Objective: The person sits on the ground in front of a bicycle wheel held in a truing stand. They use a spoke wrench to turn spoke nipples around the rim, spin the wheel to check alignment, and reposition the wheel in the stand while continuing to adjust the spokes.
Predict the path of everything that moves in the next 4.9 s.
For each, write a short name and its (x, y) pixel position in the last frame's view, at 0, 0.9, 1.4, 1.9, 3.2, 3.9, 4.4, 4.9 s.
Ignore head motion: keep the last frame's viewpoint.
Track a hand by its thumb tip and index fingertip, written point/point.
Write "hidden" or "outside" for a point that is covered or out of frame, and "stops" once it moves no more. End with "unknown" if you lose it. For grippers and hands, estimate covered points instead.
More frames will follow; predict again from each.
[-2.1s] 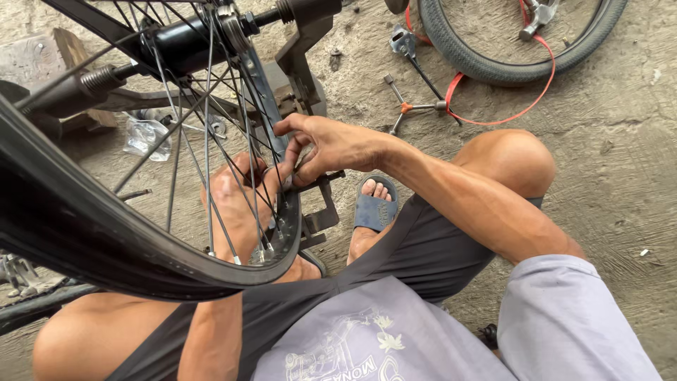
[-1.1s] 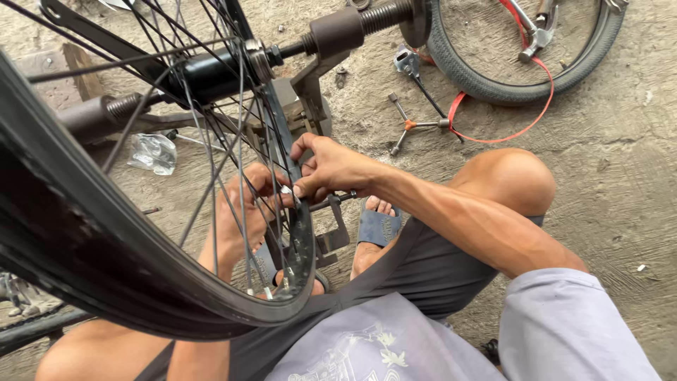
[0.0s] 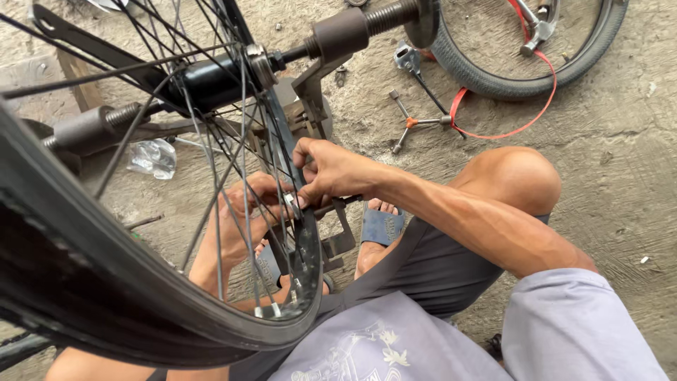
black spoked bicycle wheel: (215, 80) (201, 70) (208, 71) (210, 68) (207, 74) (210, 71) (200, 83) (179, 89)
round silver spoke wrench: (290, 202) (286, 188) (314, 167) (295, 196) (290, 206) (381, 173) (434, 153) (401, 158)
left hand: (296, 201)/(281, 197) (269, 169)/(265, 175) (283, 190)/(271, 186) (282, 211)/(283, 197) (282, 213)/(287, 186) (294, 237)/(299, 216) (292, 224)/(291, 219) (283, 205)/(280, 194)
right hand: (300, 205)/(297, 169) (299, 196)/(293, 178) (328, 176)/(325, 165) (306, 211)/(306, 194) (300, 216)/(299, 198) (326, 153)/(318, 149) (479, 118)/(479, 109) (416, 146)/(434, 132)

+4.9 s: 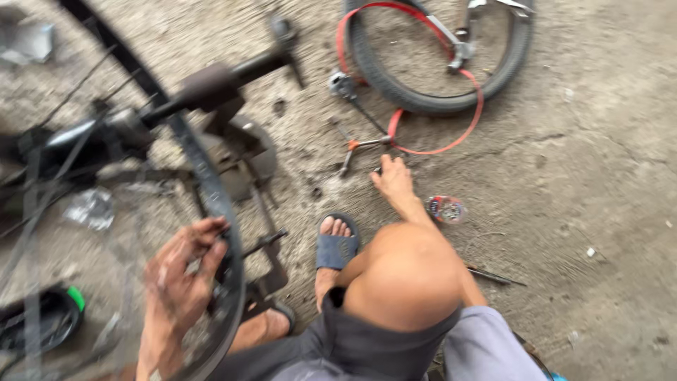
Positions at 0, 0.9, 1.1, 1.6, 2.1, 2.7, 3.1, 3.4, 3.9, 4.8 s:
black spoked bicycle wheel: (90, 138) (129, 115) (137, 120) (129, 121) (127, 115) (128, 116) (126, 120) (128, 119) (134, 118) (128, 122)
round silver spoke wrench: (342, 182) (242, 207) (243, 212) (242, 223) (234, 236) (232, 240) (230, 243) (228, 236) stops
left hand: (221, 244)/(218, 232) (229, 218)/(201, 205) (222, 216)/(207, 211) (194, 228)/(219, 215) (229, 233)/(224, 205) (225, 226)/(224, 205) (226, 237)/(226, 218) (228, 241)/(226, 219) (228, 239)/(228, 219) (212, 232)/(218, 231)
right hand: (363, 167)/(379, 151) (249, 200)/(250, 197) (256, 203)/(250, 202) (259, 215)/(247, 207) (248, 219)/(241, 216) (241, 234)/(234, 220) (246, 244)/(241, 226) (248, 243)/(244, 225) (238, 245)/(244, 223) (245, 221)/(233, 217)

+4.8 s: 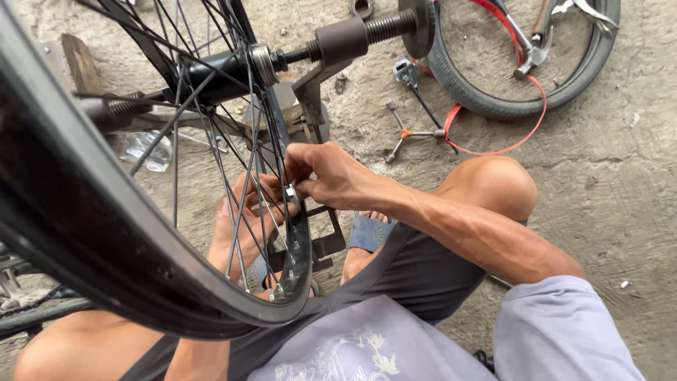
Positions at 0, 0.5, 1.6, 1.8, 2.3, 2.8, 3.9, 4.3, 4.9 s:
black spoked bicycle wheel: (217, 74) (212, 70) (216, 73) (217, 73) (213, 73) (211, 62) (217, 68) (214, 56) (217, 66)
round silver spoke wrench: (291, 195) (314, 156) (284, 200) (284, 196) (283, 200) (280, 194) (280, 187) (281, 185) (275, 192)
left hand: (271, 193)/(275, 193) (276, 178)/(269, 168) (277, 201)/(281, 189) (276, 200)/(282, 191) (275, 206)/(272, 203) (288, 199)/(284, 185) (290, 198)/(272, 201) (284, 177)/(267, 191) (268, 192)/(266, 180)
right hand: (302, 189)/(291, 182) (321, 154)/(310, 148) (294, 213)/(290, 189) (295, 208)/(293, 188) (294, 198)/(293, 156) (290, 190)/(293, 158) (288, 193)/(287, 181) (292, 195)/(275, 186) (289, 190)/(279, 178)

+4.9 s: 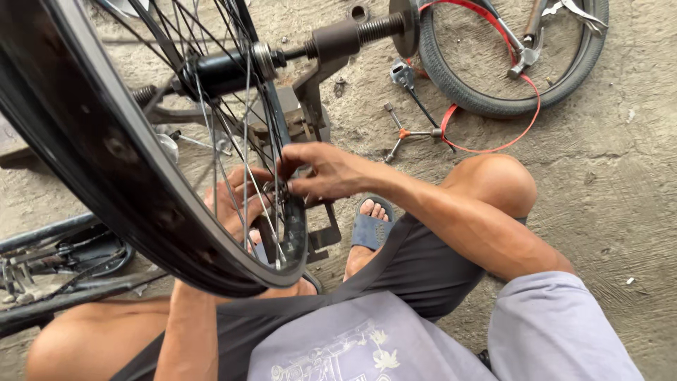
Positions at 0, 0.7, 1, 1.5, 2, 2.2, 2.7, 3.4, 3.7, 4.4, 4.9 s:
round silver spoke wrench: (277, 190) (302, 164) (315, 143) (307, 169) (307, 175) (308, 176) (288, 202) (282, 201) (279, 197) (279, 191) (286, 199)
left hand: (271, 191)/(269, 179) (278, 180)/(279, 166) (290, 201)/(288, 187) (272, 180)/(272, 179) (282, 187)/(280, 170) (282, 184)/(280, 171) (277, 195)/(280, 188) (272, 211)/(277, 198) (277, 205)/(280, 189) (279, 182)/(277, 172) (278, 213)/(281, 192)
right hand: (290, 188)/(281, 178) (305, 163)/(312, 161) (313, 153)/(323, 148) (318, 168)/(310, 153) (318, 170)/(309, 158) (318, 173)/(308, 159) (298, 209)/(294, 191) (301, 200)/(291, 189) (296, 185)/(288, 186) (286, 195)/(272, 175) (294, 203)/(294, 196)

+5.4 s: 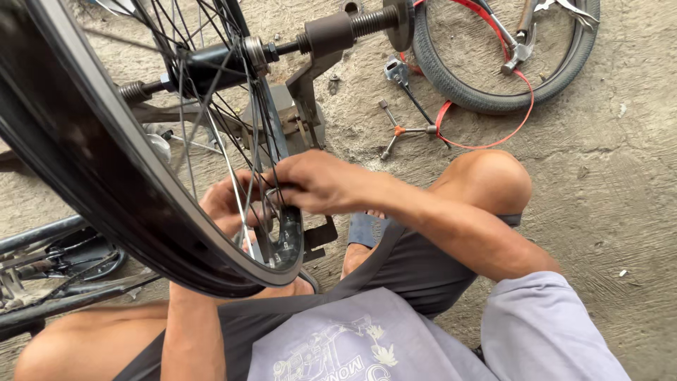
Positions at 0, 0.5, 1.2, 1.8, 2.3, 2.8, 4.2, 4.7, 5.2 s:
left hand: (264, 210)/(265, 190) (264, 207)/(270, 181) (269, 199)/(273, 180) (271, 201)/(271, 182) (274, 219)/(273, 181) (265, 192)/(274, 176) (270, 199)/(273, 182) (268, 214)/(273, 183) (269, 221)/(272, 186)
right hand: (278, 200)/(263, 188) (284, 203)/(282, 191) (284, 199)/(283, 187) (275, 193)/(266, 180) (277, 203)/(270, 177) (282, 198)/(272, 178) (279, 191)/(269, 178) (286, 195)/(284, 184) (282, 197)/(269, 178)

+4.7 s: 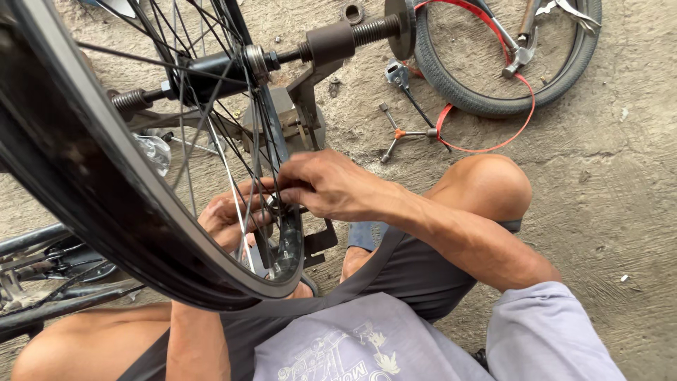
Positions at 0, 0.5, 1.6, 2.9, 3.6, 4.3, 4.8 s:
black spoked bicycle wheel: (212, 76) (211, 75) (212, 74) (209, 72) (227, 61) (230, 39) (246, 40)
round silver spoke wrench: (273, 202) (275, 202) (273, 201) (274, 200) (358, 169) (366, 158) (366, 158)
left hand: (268, 217)/(273, 185) (270, 224)/(273, 189) (255, 199)/(265, 188) (265, 204)/(267, 186) (285, 210)/(283, 210) outside (266, 2)/outside
right hand: (286, 198)/(284, 187) (283, 200)/(269, 181) (279, 204)/(264, 186) (281, 207)/(276, 183) (363, 152)/(361, 148) outside (269, 3)/outside

